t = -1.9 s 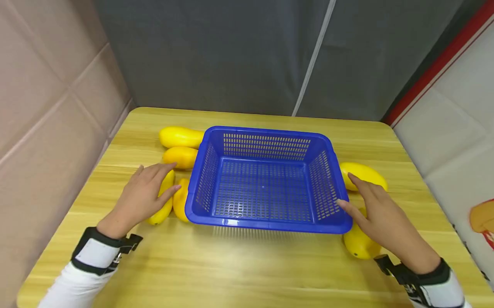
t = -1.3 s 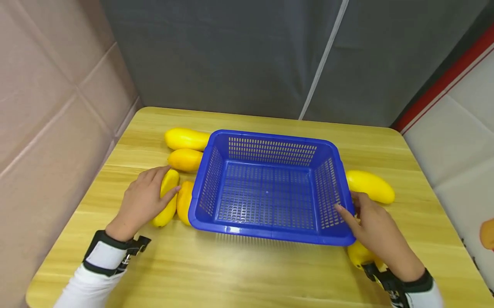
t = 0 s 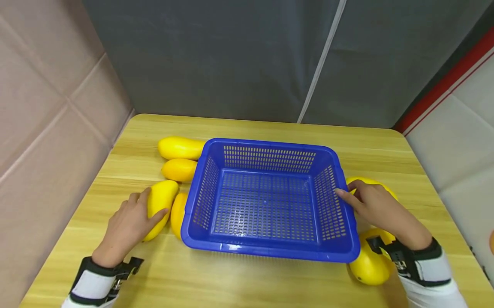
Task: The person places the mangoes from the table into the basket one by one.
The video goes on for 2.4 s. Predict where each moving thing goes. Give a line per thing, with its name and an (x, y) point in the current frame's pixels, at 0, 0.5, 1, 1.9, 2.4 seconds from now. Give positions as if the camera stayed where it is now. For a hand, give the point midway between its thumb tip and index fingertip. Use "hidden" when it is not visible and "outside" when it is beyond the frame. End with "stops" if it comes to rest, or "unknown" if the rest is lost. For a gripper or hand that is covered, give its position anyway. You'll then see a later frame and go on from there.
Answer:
large yellow mango: (159, 209) (160, 208) (159, 198) (164, 166) (221, 144)
left hand: (154, 202) (156, 201) (153, 200) (158, 168) (217, 145)

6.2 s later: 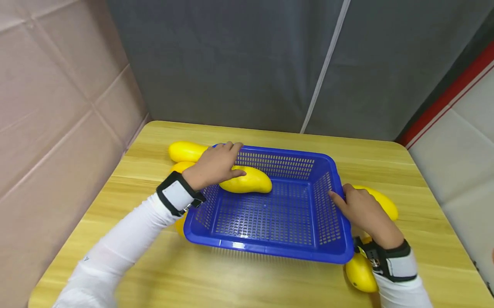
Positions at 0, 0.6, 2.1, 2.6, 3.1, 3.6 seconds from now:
small orange mango: (184, 168) (184, 168) (189, 172) (189, 171) (183, 170) (184, 152)
left hand: (242, 160) (184, 164) (183, 172) (186, 172) (180, 173) (180, 154)

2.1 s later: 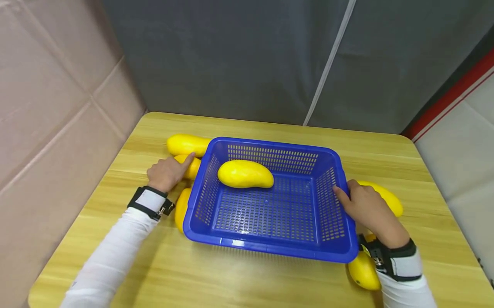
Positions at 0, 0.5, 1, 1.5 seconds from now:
small orange mango: (188, 167) (188, 167) (181, 166) (182, 147)
left hand: (181, 167) (185, 168) (179, 168) (178, 148)

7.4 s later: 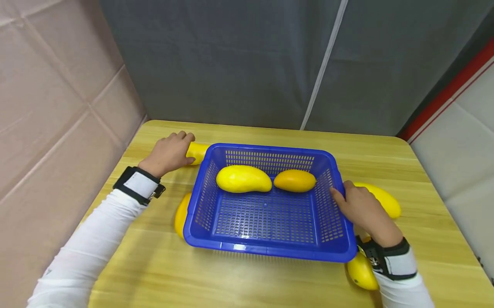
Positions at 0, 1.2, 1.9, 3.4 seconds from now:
large yellow mango: (191, 153) (191, 154) (190, 155) (198, 143)
left hand: (190, 150) (194, 153) (191, 154) (199, 144)

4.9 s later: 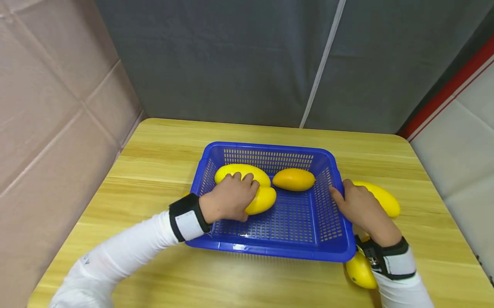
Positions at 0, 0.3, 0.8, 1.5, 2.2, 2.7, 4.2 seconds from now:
large yellow mango: (248, 200) (245, 205) (241, 205) stops
small orange mango: hidden (184, 200) (184, 200) (184, 200) (184, 200) (184, 200) (177, 224)
left hand: (250, 203) (249, 208) (246, 209) (243, 214) (237, 194) (196, 179) (184, 223)

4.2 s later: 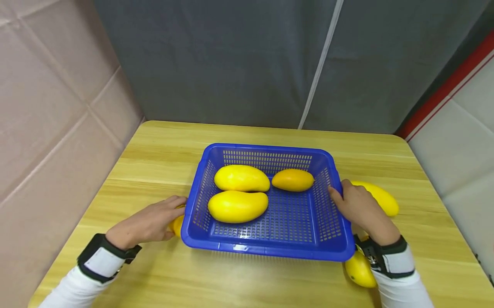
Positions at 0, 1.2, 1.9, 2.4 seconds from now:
small orange mango: (177, 225) (156, 186) (214, 178) (253, 188)
left hand: (184, 224) (152, 188) (213, 181) (252, 192)

